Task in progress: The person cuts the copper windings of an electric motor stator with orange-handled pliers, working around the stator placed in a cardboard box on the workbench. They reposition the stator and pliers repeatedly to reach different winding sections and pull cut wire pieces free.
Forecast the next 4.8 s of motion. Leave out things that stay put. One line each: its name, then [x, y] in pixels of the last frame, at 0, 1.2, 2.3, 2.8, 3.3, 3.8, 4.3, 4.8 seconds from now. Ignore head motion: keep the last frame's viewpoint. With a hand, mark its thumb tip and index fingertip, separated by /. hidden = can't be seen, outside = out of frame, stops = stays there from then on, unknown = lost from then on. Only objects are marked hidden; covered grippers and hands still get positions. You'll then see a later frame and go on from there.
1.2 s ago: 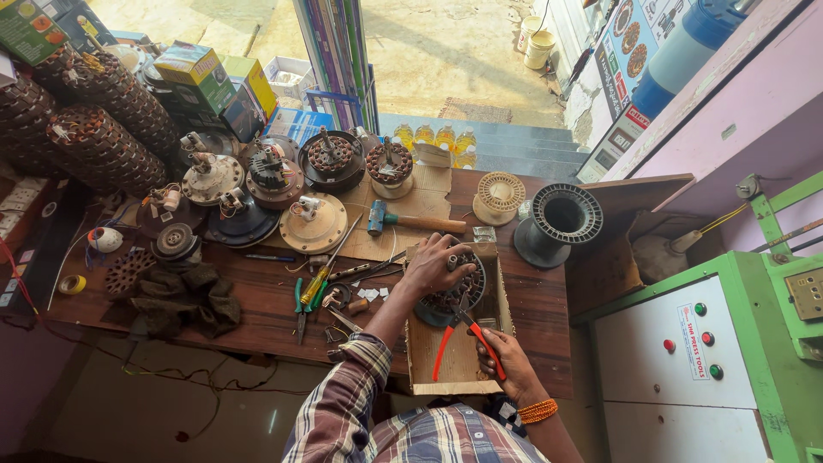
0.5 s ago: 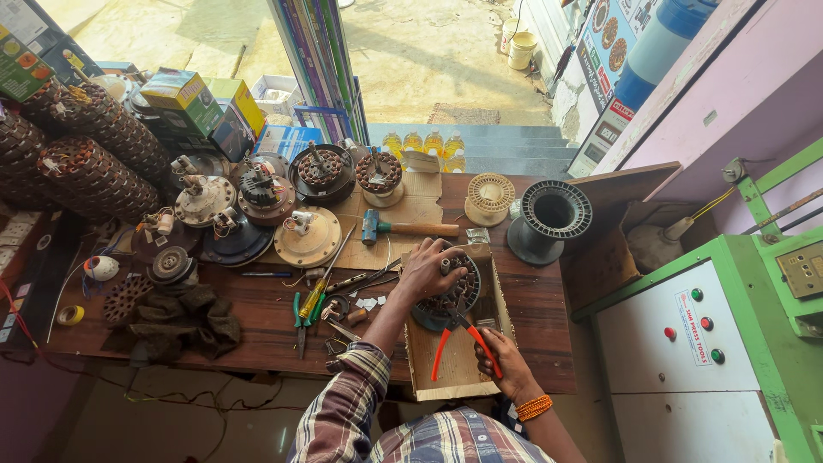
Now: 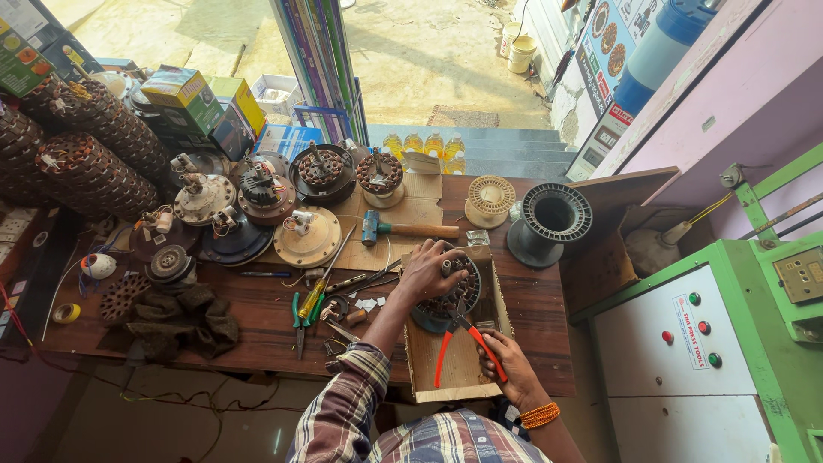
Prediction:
orange-handled pliers: [463, 332] [460, 329] [465, 345] [459, 344] [460, 351] [482, 350] [562, 364] [503, 324]
left hand: [466, 275]/[463, 254] [465, 273]/[462, 253] [465, 405]/[448, 400] [455, 318]/[439, 276] [462, 284]/[458, 271] [469, 285]/[464, 270] [478, 288]/[473, 261] [474, 292]/[468, 255]
right hand: [487, 335]/[478, 335] [487, 335]/[480, 335] [478, 354]/[447, 368] [466, 354]/[441, 368] [453, 371]/[454, 380] [477, 366]/[482, 354] [538, 374]/[540, 358] [519, 336]/[524, 314]

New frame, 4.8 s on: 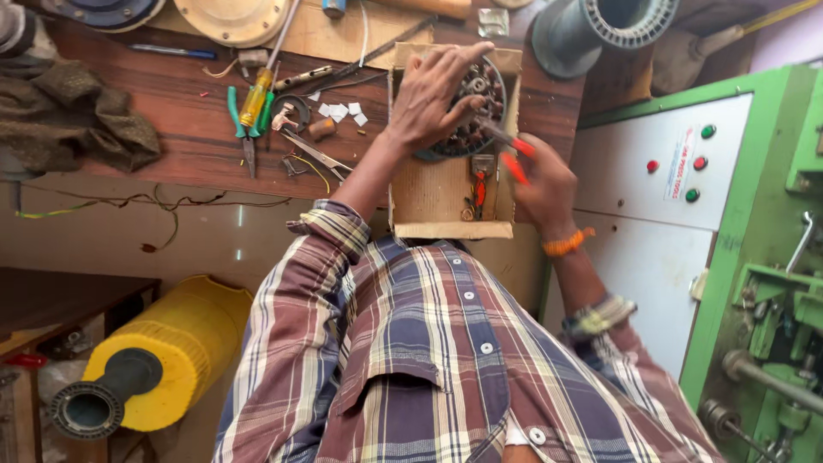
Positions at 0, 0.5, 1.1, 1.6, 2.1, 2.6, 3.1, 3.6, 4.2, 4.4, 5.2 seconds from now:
orange-handled pliers: [509, 148] [507, 182] [478, 186] [454, 166] [444, 166] [438, 166] [454, 163] [450, 159] [448, 167] [452, 165] [461, 161]
copper-wound motor stator: [465, 103] [454, 98] [454, 98] [446, 102] [449, 108] [446, 106] [449, 104] [450, 93] stops
left hand: [486, 105]/[485, 44] [486, 181]/[511, 197] [455, 180]/[451, 163] [477, 77]/[459, 41] [477, 92]/[476, 61] [471, 90]/[472, 55] [482, 89]/[483, 66] [405, 140]/[386, 123] [420, 193]/[409, 198] [434, 215]/[422, 228] [430, 194]/[423, 185]
right hand: [525, 164]/[539, 139] [533, 188]/[535, 172] [497, 198]/[492, 185] [477, 171]/[465, 167] [473, 174]/[460, 192] [467, 164]/[456, 170] [472, 178]/[477, 154] [476, 186]/[473, 157] [446, 186]/[429, 176] [457, 178]/[435, 173] [450, 186]/[450, 197]

